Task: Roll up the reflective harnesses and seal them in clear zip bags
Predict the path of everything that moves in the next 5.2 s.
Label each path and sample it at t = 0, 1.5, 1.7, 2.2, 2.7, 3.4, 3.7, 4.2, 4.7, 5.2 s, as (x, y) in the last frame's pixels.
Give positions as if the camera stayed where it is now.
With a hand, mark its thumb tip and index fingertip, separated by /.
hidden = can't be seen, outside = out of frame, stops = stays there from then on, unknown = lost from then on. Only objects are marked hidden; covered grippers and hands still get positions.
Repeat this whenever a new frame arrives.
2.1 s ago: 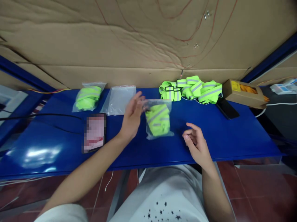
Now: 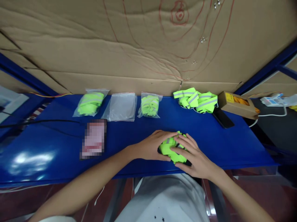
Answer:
neon reflective harness with black buckle: (174, 149) (169, 146) (181, 140) (194, 140) (192, 141) (197, 139) (193, 140) (173, 142) (192, 144) (195, 145)
left hand: (171, 161)/(178, 133) (167, 157)/(170, 143) unknown
right hand: (177, 164)/(171, 149) (171, 150)/(174, 132) (183, 135)/(185, 128) (203, 130)/(197, 126) (221, 134)/(243, 129) (180, 146)/(172, 140) (185, 150)/(175, 140) (174, 149)/(172, 135) (196, 141)/(197, 129) (201, 138)/(201, 129)

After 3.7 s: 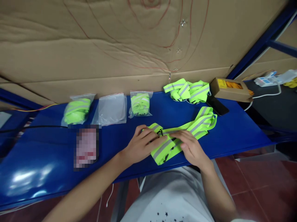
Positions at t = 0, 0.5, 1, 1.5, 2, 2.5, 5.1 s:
neon reflective harness with black buckle: (186, 133) (165, 138) (187, 137) (191, 137) (191, 137) (191, 137) hidden
left hand: (156, 139)/(168, 138) (144, 132)/(133, 129) (157, 138)/(154, 146) (154, 141)/(165, 141) (158, 152)/(169, 146) (161, 149)/(170, 146) unknown
right hand: (179, 145)/(169, 136) (169, 144)/(166, 130) (192, 133)/(192, 121) (196, 129)/(196, 120) stops

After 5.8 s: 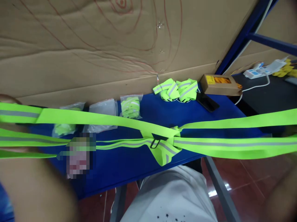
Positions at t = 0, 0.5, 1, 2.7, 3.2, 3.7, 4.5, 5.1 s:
neon reflective harness with black buckle: hidden (170, 145) (168, 140) (164, 143) (161, 144) (160, 154) (166, 146) (164, 146)

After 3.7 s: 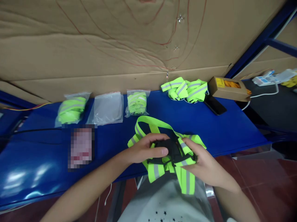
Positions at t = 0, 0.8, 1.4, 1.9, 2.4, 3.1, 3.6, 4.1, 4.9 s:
neon reflective harness with black buckle: (169, 153) (175, 145) (172, 145) (166, 152) (169, 153) (168, 149) (167, 155) (165, 158) (192, 117)
left hand: (168, 154)/(172, 146) (176, 158)/(180, 151) (182, 162)/(183, 156) (178, 162)/(181, 155) (175, 166)/(178, 159) (174, 164)/(186, 159) (177, 161)/(180, 169) (169, 169)/(191, 169) (170, 145)/(168, 123)
right hand: (176, 164)/(173, 147) (190, 140)/(182, 146) (177, 148)/(166, 139) (176, 147)/(173, 144) (172, 132)/(166, 127) (162, 130)/(162, 115) (165, 128)/(161, 127) (161, 139)/(159, 120) (213, 94)/(202, 100)

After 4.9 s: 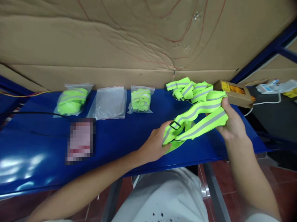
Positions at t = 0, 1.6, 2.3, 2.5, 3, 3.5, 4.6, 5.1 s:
neon reflective harness with black buckle: (197, 119) (210, 148) (221, 134) (204, 115) (174, 133) (171, 142) (190, 131) (184, 129)
left hand: (172, 146)/(171, 123) (168, 123)/(171, 124) (211, 165)/(218, 116) (220, 134)/(211, 112) (184, 151)/(183, 148) (184, 157)/(185, 153) (177, 153)/(177, 137) (157, 132)/(154, 124)
right hand: (221, 98)/(209, 103) (230, 147)/(239, 138) (218, 133)/(237, 115) (204, 116)/(214, 89) (176, 107)/(170, 121) (173, 144)/(167, 136) (201, 123)/(197, 123) (202, 124)/(199, 125)

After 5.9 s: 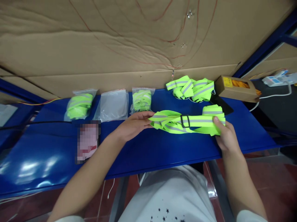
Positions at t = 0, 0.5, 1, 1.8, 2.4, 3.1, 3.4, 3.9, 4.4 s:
neon reflective harness with black buckle: (189, 121) (194, 123) (193, 121) (202, 114) (160, 126) (179, 146) (176, 154) (179, 147) (195, 138)
left hand: (154, 122)/(157, 116) (160, 129)/(161, 116) (157, 117)/(159, 116) (165, 128)/(166, 120) unknown
right hand: (213, 117)/(208, 117) (218, 115)/(212, 115) (218, 115)/(212, 114) (223, 104)/(210, 103) (156, 133)/(151, 122) (181, 127)/(174, 135) (183, 140)/(179, 135) (178, 144)/(181, 128) (203, 132)/(196, 129)

